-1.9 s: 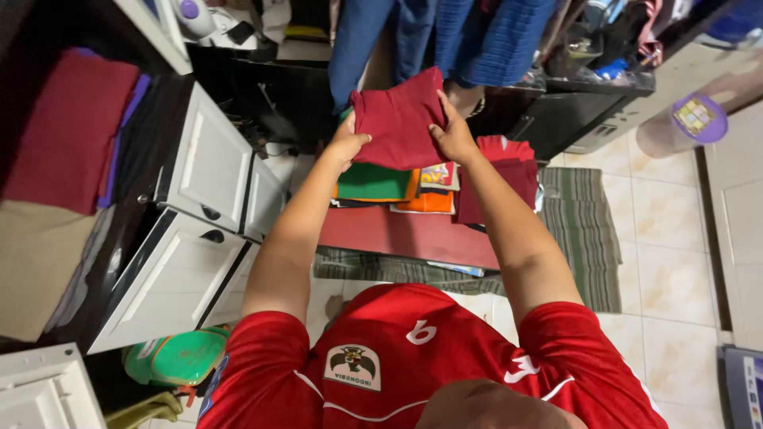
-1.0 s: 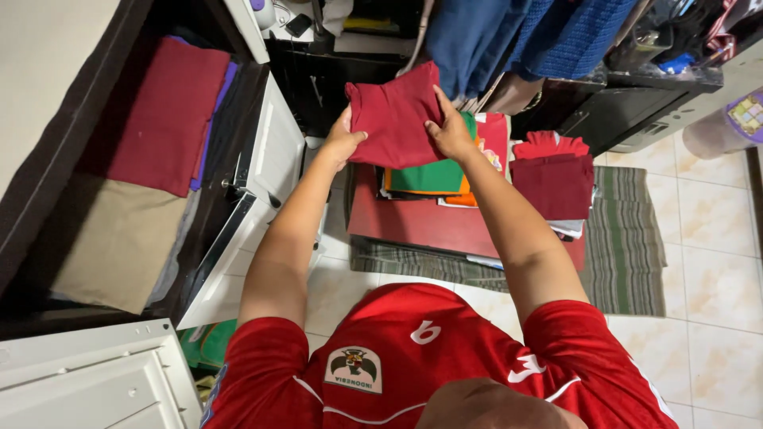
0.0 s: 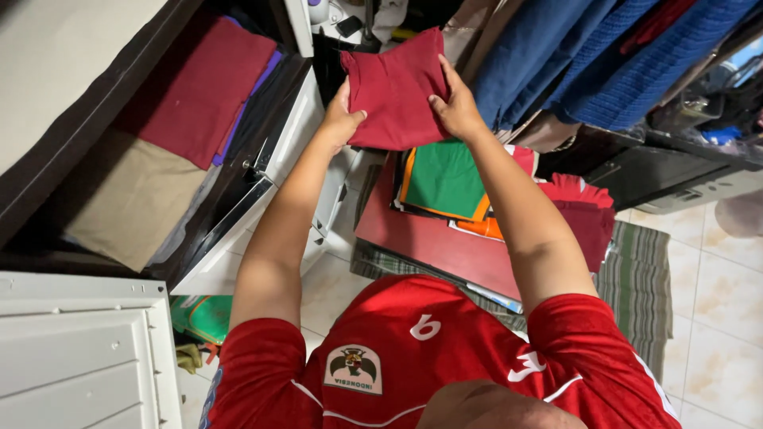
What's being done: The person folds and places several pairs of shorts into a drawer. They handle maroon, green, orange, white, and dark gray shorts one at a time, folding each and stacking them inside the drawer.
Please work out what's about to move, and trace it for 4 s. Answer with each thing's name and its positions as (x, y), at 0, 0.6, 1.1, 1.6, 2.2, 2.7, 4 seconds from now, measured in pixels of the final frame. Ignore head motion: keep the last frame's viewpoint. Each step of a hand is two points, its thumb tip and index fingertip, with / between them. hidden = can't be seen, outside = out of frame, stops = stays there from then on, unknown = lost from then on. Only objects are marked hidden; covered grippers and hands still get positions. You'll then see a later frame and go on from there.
folded maroon shorts: (396, 95) (372, 87) (351, 84) (325, 79) (264, 83) (230, 89) (203, 93)
left hand: (365, 112)/(353, 71) (343, 108)/(328, 67) (323, 108)/(299, 66) (300, 108)/(266, 69) (245, 115)/(200, 81) (211, 125)/(160, 98) (170, 114)/(167, 131)
right hand: (430, 95)/(439, 54) (409, 82)/(413, 36) (389, 77)/(387, 29) (364, 69)/(358, 20) (305, 64)/(289, 10) (266, 63)/(238, 11) (202, 34)/(186, 23)

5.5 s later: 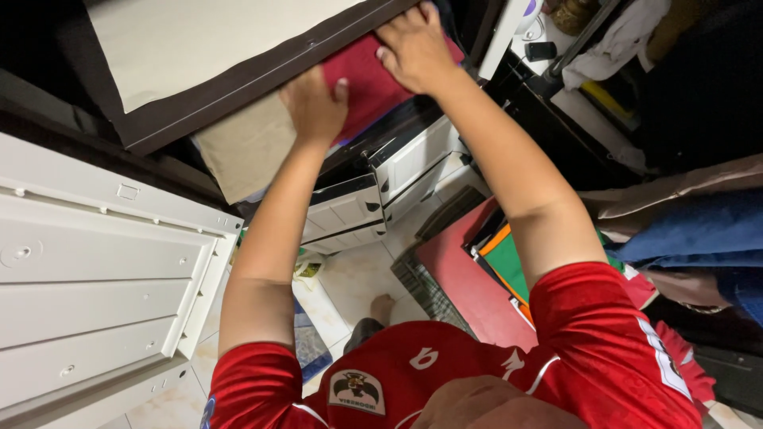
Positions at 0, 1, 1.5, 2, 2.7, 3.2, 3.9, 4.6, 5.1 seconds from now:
left hand: (344, 78)/(330, 84) (396, 110)/(365, 67) (366, 60)/(357, 49) (371, 61)/(347, 42) (372, 61)/(344, 41) (383, 111)/(363, 79) (361, 103)/(350, 93) (378, 109)/(366, 99) (352, 113)/(349, 112)
right hand: (378, 53)/(378, 33) (386, 73)/(374, 42) (352, 47)/(354, 51) (354, 35)/(359, 26) (369, 62)/(364, 39) (382, 106)/(374, 61) (432, 57)/(426, 36) (421, 56)/(426, 63) (435, 63)/(445, 64)

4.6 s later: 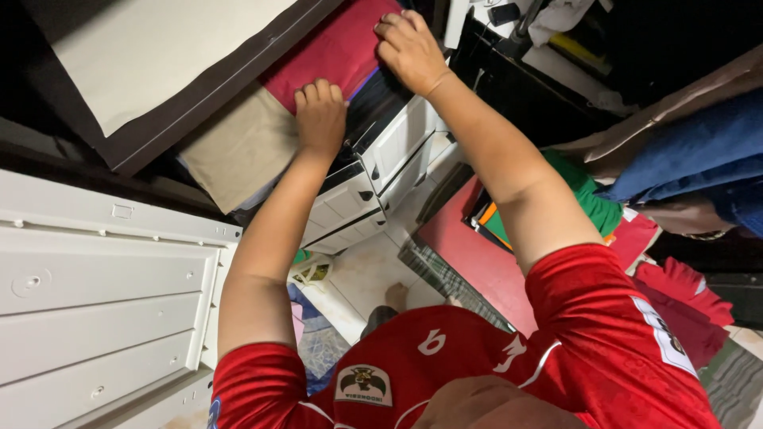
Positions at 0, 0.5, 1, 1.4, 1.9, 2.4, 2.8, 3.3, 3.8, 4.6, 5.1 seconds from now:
folded maroon shorts: (691, 328) (691, 328) (691, 328) (691, 328) (691, 328) (691, 328) (691, 328) (691, 328) (691, 328) (710, 331) (703, 325)
left hand: (347, 104)/(333, 96) (321, 112)/(319, 112) (426, 134)/(421, 99) (493, 176)/(500, 143) (549, 220)/(568, 192) (613, 284)/(635, 258) (646, 319)/(666, 295) (638, 329)/(643, 304) (617, 319)/(612, 294) (623, 316)/(596, 285) (612, 303)/(590, 282)
right hand: (377, 42)/(384, 48) (393, 47)/(403, 46) (449, 102)/(455, 92) (514, 160)/(521, 150) (586, 222)/(600, 212) (653, 296)/(669, 290) (675, 342)/(702, 335) (657, 354)/(685, 356) (655, 351)/(686, 349) (665, 345)/(668, 344) (669, 347)/(675, 343)

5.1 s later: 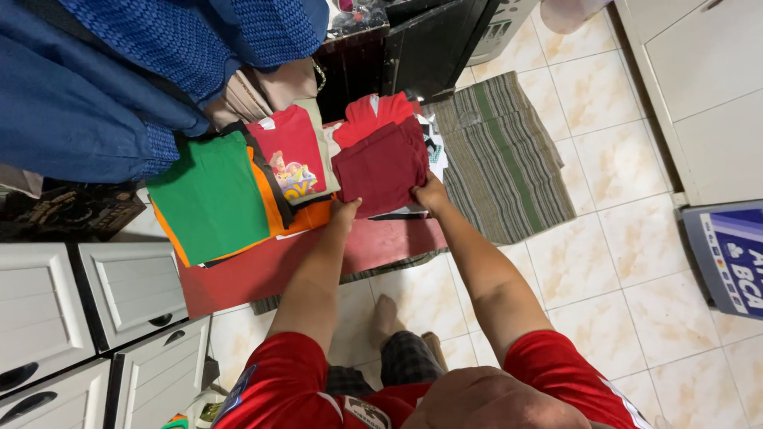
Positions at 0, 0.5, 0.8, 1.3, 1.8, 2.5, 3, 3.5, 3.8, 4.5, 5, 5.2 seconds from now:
folded maroon shorts: (381, 167) (385, 167) (387, 165) (388, 168) (386, 169) (385, 160) (331, 162) (243, 184) (183, 210) (62, 256) outside outside
left hand: (364, 195)/(343, 196) (351, 194)/(348, 196) (353, 197)/(353, 197) (371, 186)/(356, 188) (373, 189)/(362, 185) (362, 168)/(356, 157) (308, 174)/(300, 160) (219, 196)/(214, 181) (161, 224)/(157, 208) (44, 270)/(40, 253) outside outside
right hand: (413, 186)/(416, 175) (411, 189)/(427, 182) (416, 179)/(428, 165) (409, 184)/(417, 176) (416, 177)/(420, 173) (421, 160)/(427, 153) (377, 160)/(383, 146) (296, 172)/(302, 158) (239, 191)/(242, 176) (118, 230)/(124, 215) (57, 249)/(58, 232) (49, 244)/(49, 227)

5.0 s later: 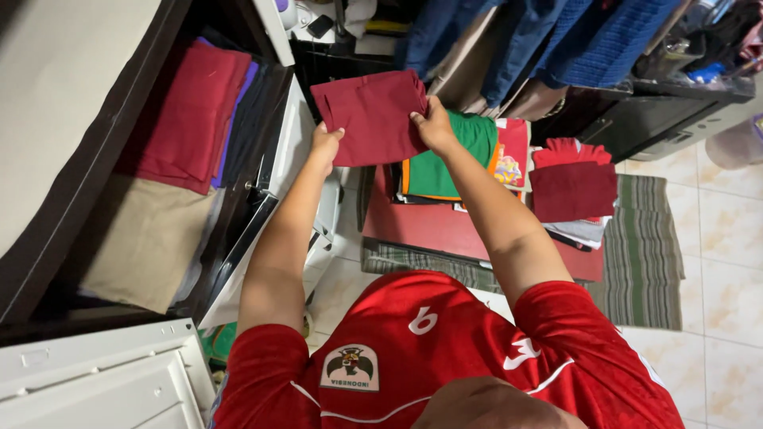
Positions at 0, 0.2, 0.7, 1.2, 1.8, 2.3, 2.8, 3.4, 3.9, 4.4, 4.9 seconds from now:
folded maroon shorts: (372, 117) (366, 115) (360, 103) (355, 104) (342, 105) (332, 111) (327, 111) (320, 103) (309, 96) (265, 107) (216, 123)
left hand: (349, 126)/(343, 115) (344, 127)/(337, 116) (333, 119)/(331, 109) (329, 122)/(326, 110) (317, 128)/(312, 113) (308, 135)/(303, 121) (304, 135)/(298, 122) (298, 130)/(291, 116) (288, 127)/(281, 112) (243, 139)/(228, 126) (198, 158)/(179, 147)
right hand: (409, 112)/(414, 102) (406, 107)/(410, 97) (401, 89)/(403, 78) (396, 88)/(398, 76) (381, 86)/(381, 74) (371, 87)/(370, 75) (365, 84)/(362, 73) (357, 74)/(356, 64) (347, 64)/(346, 55) (298, 57)/(293, 46) (240, 68)/(231, 55)

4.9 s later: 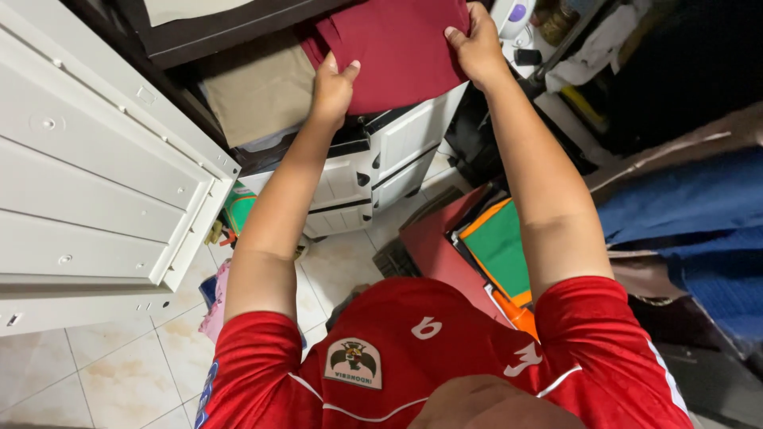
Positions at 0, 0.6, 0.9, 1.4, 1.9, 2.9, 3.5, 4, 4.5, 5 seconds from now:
folded maroon shorts: (393, 50) (381, 28) (386, 36) (384, 32) (385, 34) (400, 44) stops
left hand: (358, 63)/(354, 44) (334, 30)/(327, 33) (335, 27)/(332, 31) (336, 27)/(332, 43) (342, 41)/(335, 32) (396, 32)/(372, 14) (384, 29)/(357, 27) (396, 49)/(375, 24) (391, 80)/(375, 63) (433, 118)/(437, 89)
right hand: (448, 27)/(452, 13) outside outside outside outside (392, 25)/(399, 0) (398, 27)/(404, 3) (428, 17)/outside (421, 60)/(417, 26) (461, 103)/(471, 62)

